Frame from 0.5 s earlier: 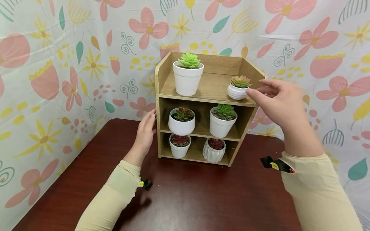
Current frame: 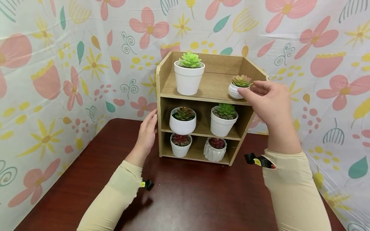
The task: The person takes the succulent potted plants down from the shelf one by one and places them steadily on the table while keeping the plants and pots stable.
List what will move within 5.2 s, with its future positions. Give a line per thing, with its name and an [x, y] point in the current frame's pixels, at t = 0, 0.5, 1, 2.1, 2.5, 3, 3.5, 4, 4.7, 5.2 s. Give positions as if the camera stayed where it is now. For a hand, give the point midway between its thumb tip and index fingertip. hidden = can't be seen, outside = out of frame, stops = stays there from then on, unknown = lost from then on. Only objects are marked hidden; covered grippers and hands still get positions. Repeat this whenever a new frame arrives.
small ribbed white pot with pinkish-green succulent: [239, 88] [239, 87] [237, 87] [237, 86] [237, 86] [238, 86] [238, 86] [244, 87] [254, 97] [266, 105]
right hand: [252, 85] [250, 83] [242, 87] [240, 88] [241, 85] [242, 86] [241, 85] [247, 87] [260, 96] [270, 106]

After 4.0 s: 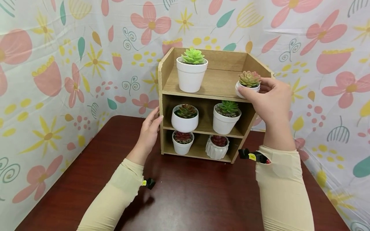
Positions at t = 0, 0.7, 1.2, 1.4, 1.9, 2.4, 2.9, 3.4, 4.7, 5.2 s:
small ribbed white pot with pinkish-green succulent: [248, 85] [259, 94] [271, 102] [275, 105] [280, 112] [272, 121] [267, 128] [263, 132] [255, 145] [251, 150]
right hand: [251, 84] [264, 94] [275, 104] [278, 106] [283, 112] [276, 121] [272, 128] [267, 133] [259, 147] [256, 151]

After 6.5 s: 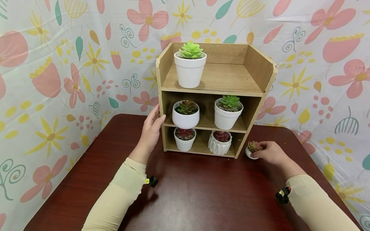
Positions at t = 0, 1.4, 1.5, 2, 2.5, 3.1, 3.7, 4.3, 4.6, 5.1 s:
right hand: [259, 151] [259, 152] [259, 152] [264, 146] [265, 133] [264, 121] [260, 112] stops

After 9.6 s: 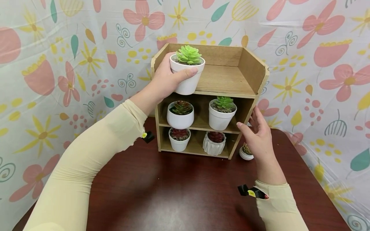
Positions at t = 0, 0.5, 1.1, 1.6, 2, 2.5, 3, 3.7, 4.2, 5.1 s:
large tapered white pot with bright green succulent: [187, 70] [186, 77] [175, 97] [161, 109] [150, 111] [140, 111] [134, 113] [130, 118] [131, 125] [132, 133]
left hand: [195, 62] [193, 69] [183, 92] [169, 104] [157, 106] [147, 106] [140, 108] [136, 111] [138, 120] [138, 129]

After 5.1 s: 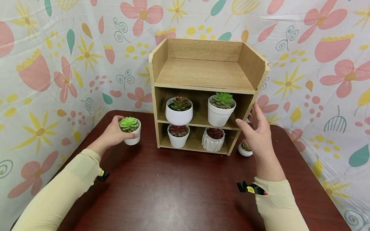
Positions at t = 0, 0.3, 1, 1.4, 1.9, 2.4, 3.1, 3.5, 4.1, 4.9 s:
left hand: [136, 125] [137, 128] [136, 129] [136, 129] [137, 130] [137, 131] [136, 130] [135, 127] [140, 108] [154, 93]

